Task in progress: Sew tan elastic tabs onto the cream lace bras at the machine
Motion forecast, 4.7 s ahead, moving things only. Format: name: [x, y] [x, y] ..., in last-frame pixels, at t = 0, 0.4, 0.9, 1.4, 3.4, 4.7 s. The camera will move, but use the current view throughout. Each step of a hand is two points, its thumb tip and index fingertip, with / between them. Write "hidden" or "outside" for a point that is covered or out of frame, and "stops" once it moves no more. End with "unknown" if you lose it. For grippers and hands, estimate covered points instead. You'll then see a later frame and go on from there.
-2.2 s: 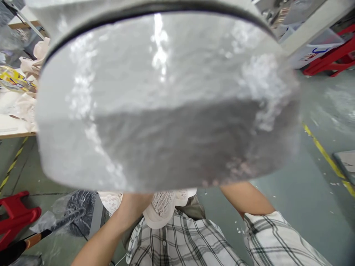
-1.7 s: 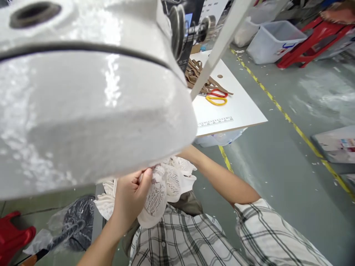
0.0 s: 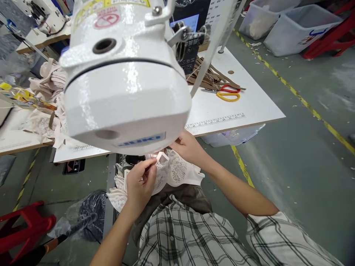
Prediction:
cream lace bra: [172, 170] [194, 190] [194, 198] [186, 211] stops
thread snips on red cord: hidden hidden hidden hidden [210, 173] [184, 161]
tan elastic tab: hidden [180, 158] [152, 181] hidden hidden hidden
left hand: [153, 167]/[156, 161] [178, 182]/[176, 180] [156, 195]/[151, 203] [141, 199]/[139, 193] [156, 165]/[161, 164] [150, 148]/[148, 155]
right hand: [165, 138]/[168, 142] [178, 157]/[183, 161] [202, 131]/[199, 129] unknown

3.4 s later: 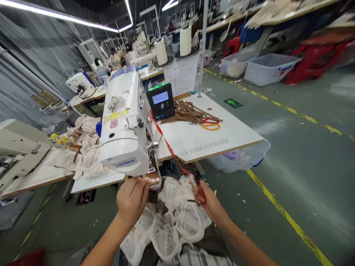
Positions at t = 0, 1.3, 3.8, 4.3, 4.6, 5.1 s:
thread snips on red cord: [199, 192] [170, 180] [197, 206] [312, 219] [248, 179] [164, 199]
left hand: [146, 181]/[148, 179] [144, 170]/[143, 175] unknown
right hand: [199, 178]/[194, 185] [162, 180]/[162, 183] [197, 210]/[202, 213] [301, 207]/[309, 229] [243, 170]/[245, 178] [165, 187]/[164, 199]

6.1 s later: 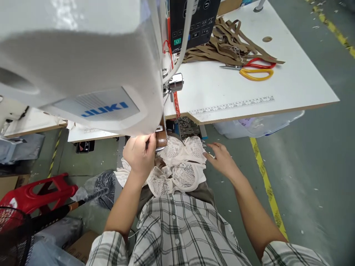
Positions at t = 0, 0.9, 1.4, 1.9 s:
cream lace bra: [175, 180] [175, 180] [175, 180] [167, 189]
left hand: [152, 134]/[153, 141] [154, 132]/[151, 136] [145, 162]/[146, 156] unknown
right hand: [205, 152]/[207, 145] [162, 131]/[153, 132] [173, 120]/[171, 122] [166, 167]/[166, 167]

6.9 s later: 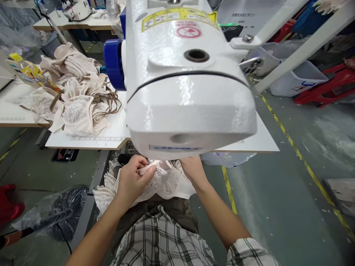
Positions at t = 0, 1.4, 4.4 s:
cream lace bra: [164, 180] [168, 219] [174, 221]
left hand: [153, 167]/[147, 169] [163, 207]/[169, 204] [182, 222]/[168, 221]
right hand: [173, 146]/[170, 146] [178, 186]/[180, 178] [181, 193]/[177, 194]

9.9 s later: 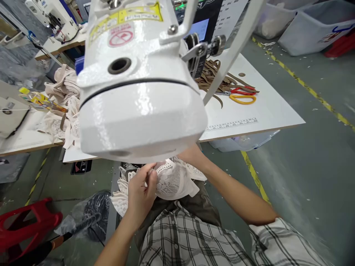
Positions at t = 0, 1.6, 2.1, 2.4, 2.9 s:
cream lace bra: [173, 180] [180, 175] [181, 175] [184, 175] [177, 173]
left hand: [154, 173]/[156, 164] [172, 173]/[169, 157] [171, 173]/[169, 157] [172, 174]/[170, 157] [167, 175]/[160, 160]

